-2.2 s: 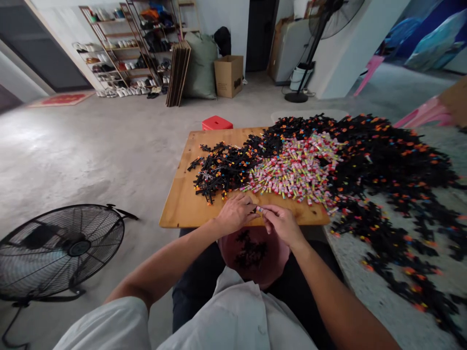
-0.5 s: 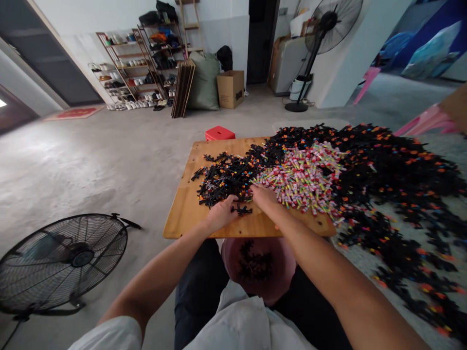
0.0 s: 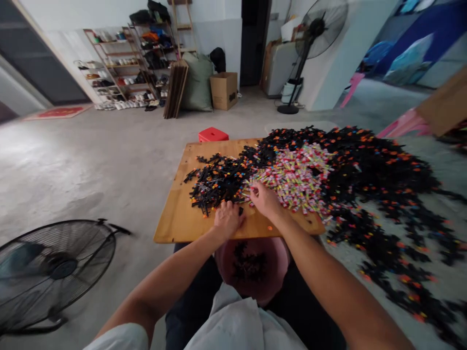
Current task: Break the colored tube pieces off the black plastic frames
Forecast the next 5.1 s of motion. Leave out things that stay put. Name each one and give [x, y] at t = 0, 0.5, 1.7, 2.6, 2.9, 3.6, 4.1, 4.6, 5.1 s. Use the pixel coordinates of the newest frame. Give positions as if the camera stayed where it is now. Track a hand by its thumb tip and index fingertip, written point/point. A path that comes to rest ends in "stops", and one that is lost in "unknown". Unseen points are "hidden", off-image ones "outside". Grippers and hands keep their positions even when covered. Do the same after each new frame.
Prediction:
black plastic frame: [240, 211] [247, 212] [251, 225] [250, 234] hidden hidden hidden hidden hidden
pink and white tube: [252, 184] hidden [260, 222] [256, 234] hidden hidden hidden hidden hidden
black plastic frame: hidden hidden hidden hidden hidden hidden [220, 187] [239, 195] [229, 202]
left hand: [241, 216]/[235, 214] [249, 216]/[251, 202] [256, 229]/[250, 226] [253, 238]/[248, 234] [237, 217]/[238, 209] unknown

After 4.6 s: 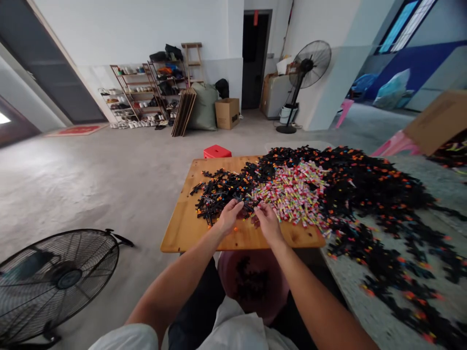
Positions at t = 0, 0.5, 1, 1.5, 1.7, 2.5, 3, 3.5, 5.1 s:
black plastic frame: [246, 205] [236, 211] [248, 219] [249, 216] [250, 219] [247, 236] [249, 235] [251, 237] hidden
pink and white tube: [258, 207] [256, 213] [254, 207] [256, 212] [256, 216] [257, 237] [258, 235] [258, 236] hidden
left hand: [245, 203]/[243, 207] [237, 204]/[235, 206] [252, 219]/[253, 218] [251, 219]/[252, 218] [254, 223]/[252, 222] [259, 243]/[255, 239] [260, 244]/[257, 236] [261, 244]/[255, 236] [258, 221]/[252, 212]
right hand: [255, 207]/[258, 208] [256, 213]/[258, 214] [254, 209]/[250, 205] [257, 214]/[251, 210] [258, 217]/[251, 214] [261, 239]/[252, 236] [262, 238]/[256, 232] [262, 239]/[256, 236] [265, 209]/[269, 212]

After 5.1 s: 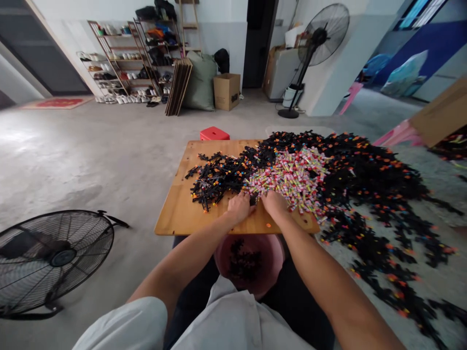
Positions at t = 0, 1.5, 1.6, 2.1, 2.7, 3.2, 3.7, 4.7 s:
black plastic frame: [252, 199] [241, 209] [241, 209] [244, 208] [245, 214] [247, 216] [253, 246] hidden
pink and white tube: hidden [249, 203] [250, 204] [251, 204] [252, 211] [254, 215] hidden hidden
left hand: [255, 208]/[249, 198] [245, 212]/[247, 207] [246, 213]/[247, 208] [248, 213]/[247, 206] [249, 218]/[247, 215] [251, 220]/[248, 219] [244, 219]/[247, 214] [237, 183]/[235, 181]
right hand: [263, 195]/[266, 199] [251, 206]/[247, 204] [252, 206]/[247, 205] [254, 206]/[248, 202] [254, 212]/[248, 208] [256, 216]/[250, 213] [260, 247]/[254, 246] [243, 206]/[241, 204]

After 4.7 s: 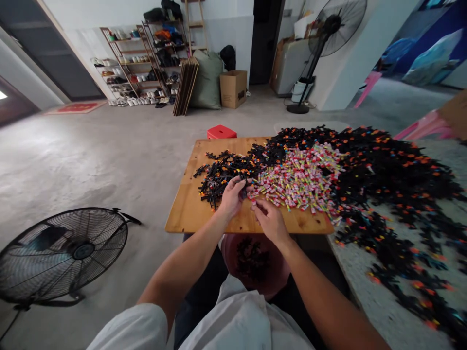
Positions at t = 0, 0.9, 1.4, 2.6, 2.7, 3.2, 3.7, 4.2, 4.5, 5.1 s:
black plastic frame: [243, 188] [253, 190] hidden [243, 206] [245, 208] [250, 209] [254, 211] [254, 212] [255, 214] [256, 219]
pink and white tube: [254, 203] [261, 206] [264, 208] [257, 203] [256, 203] [259, 206] [261, 207] [262, 208] [262, 210] [264, 217]
left hand: [246, 181]/[244, 179] [257, 183]/[253, 184] unknown
right hand: [253, 205]/[250, 202] [262, 206]/[256, 208] [265, 212]/[260, 214] [259, 201]/[258, 203] [259, 203]/[258, 203] [263, 206]/[259, 205] [266, 206]/[261, 205] [266, 208]/[260, 206] [267, 210]/[262, 209] [267, 217]/[262, 217]

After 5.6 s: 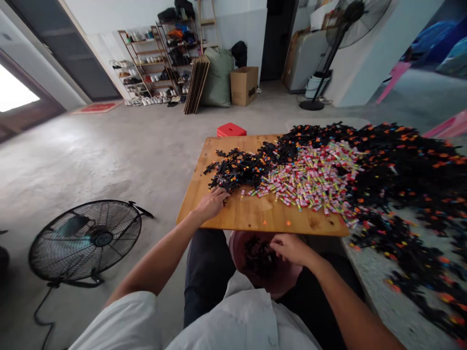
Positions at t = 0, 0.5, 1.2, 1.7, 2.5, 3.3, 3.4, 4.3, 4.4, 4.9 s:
black plastic frame: hidden [228, 191] [252, 200] [260, 208] [265, 215] hidden hidden hidden hidden hidden
pink and white tube: hidden hidden [269, 198] [275, 205] [272, 213] hidden hidden hidden hidden hidden
black plastic frame: hidden hidden hidden hidden hidden hidden hidden [243, 181] [249, 185] [264, 199]
pink and white tube: hidden hidden hidden hidden hidden hidden hidden [268, 194] [269, 194] [286, 192]
left hand: [225, 201]/[233, 198] [225, 197]/[228, 195] [254, 198]/[245, 199] [267, 213]/[264, 212] [268, 220]/[265, 216] [235, 186]/[235, 174] [236, 183]/[234, 171] [247, 174]/[246, 179] [253, 178]/[249, 181] [265, 202]/[269, 198]
right hand: [271, 244]/[273, 248] [240, 193]/[242, 195] [268, 199]/[267, 198] [274, 208]/[270, 204] [274, 215]/[268, 217] [277, 221]/[279, 229] [280, 204]/[279, 208] [269, 199]/[265, 196] [270, 199]/[266, 196] [289, 195]/[286, 195]

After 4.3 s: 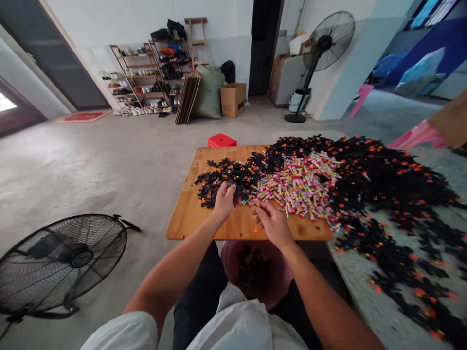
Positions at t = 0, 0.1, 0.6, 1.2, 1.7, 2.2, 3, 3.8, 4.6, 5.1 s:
black plastic frame: [233, 191] [239, 195] [252, 208] [257, 212] [254, 213] [255, 215] [257, 218] hidden hidden hidden
pink and white tube: [257, 203] [258, 203] [272, 201] [268, 208] [265, 211] [265, 213] [266, 220] hidden hidden hidden
left hand: [236, 185]/[235, 189] [241, 188]/[239, 191] [254, 211]/[258, 206] [271, 220]/[269, 221] [269, 223]/[266, 221] [267, 228]/[267, 222] [270, 232]/[269, 231] [240, 199]/[243, 192] [254, 185]/[250, 191] [258, 184]/[255, 194]
right hand: [257, 208]/[254, 205] [258, 208]/[255, 204] [275, 203]/[273, 203] [270, 207]/[269, 207] [269, 213]/[265, 211] [270, 214]/[265, 212] [272, 221]/[266, 219] [272, 209]/[270, 210] [272, 209]/[273, 209] [274, 210]/[268, 202]

